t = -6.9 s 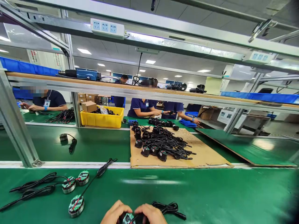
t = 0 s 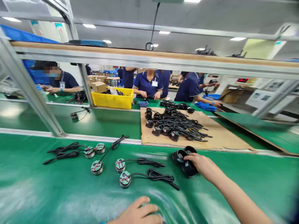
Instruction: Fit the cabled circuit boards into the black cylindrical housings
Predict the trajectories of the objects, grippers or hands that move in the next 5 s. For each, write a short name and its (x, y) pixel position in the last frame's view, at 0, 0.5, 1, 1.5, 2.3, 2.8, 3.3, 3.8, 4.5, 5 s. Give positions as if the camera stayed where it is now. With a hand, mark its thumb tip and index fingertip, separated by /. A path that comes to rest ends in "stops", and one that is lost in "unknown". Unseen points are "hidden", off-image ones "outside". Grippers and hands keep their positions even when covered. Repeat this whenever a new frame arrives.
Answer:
round circuit board with black cable: (125, 180) (126, 182) (147, 195) (148, 195) (150, 195) (150, 198) (140, 192) (148, 198) (148, 191) (149, 194)
black cylindrical housing: (179, 157) (179, 157) (179, 157) (182, 157) (142, 194) (146, 194) (144, 187) (148, 195) (148, 189) (149, 193)
right hand: (195, 162)/(185, 160) (120, 197)/(127, 175) (144, 203)/(153, 187) unknown

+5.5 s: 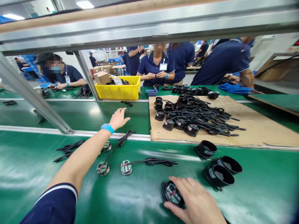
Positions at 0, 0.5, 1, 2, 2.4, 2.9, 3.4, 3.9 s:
round circuit board with black cable: (173, 194) (185, 184) (248, 202) (270, 186) stops
round circuit board with black cable: (121, 114) (128, 112) (143, 113) (163, 206) outside outside (173, 208) (157, 187)
black cylindrical housing: (172, 195) (185, 185) (248, 205) (265, 188) stops
black cylindrical housing: (219, 177) (219, 177) (219, 177) (219, 177) (201, 172) (154, 174) (154, 176) (155, 189)
left hand: (130, 118)/(126, 109) (129, 111)/(127, 110) (143, 111)/(138, 108) outside/(167, 199) outside/(170, 192) outside/(160, 188) (155, 193)/(149, 155) (156, 205)/(158, 174)
right hand: (169, 200)/(171, 180) (177, 200)/(180, 166) (235, 197)/(242, 187) outside/(198, 216) (207, 176)/(204, 175) outside/(164, 210) (176, 218)/(173, 199) (157, 198)/(158, 182)

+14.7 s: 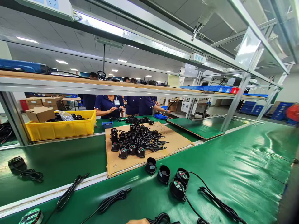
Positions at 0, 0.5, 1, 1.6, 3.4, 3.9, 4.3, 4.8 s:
round circuit board with black cable: (16, 164) (16, 164) (16, 164) (16, 164) (16, 164) (84, 147) (75, 201) outside

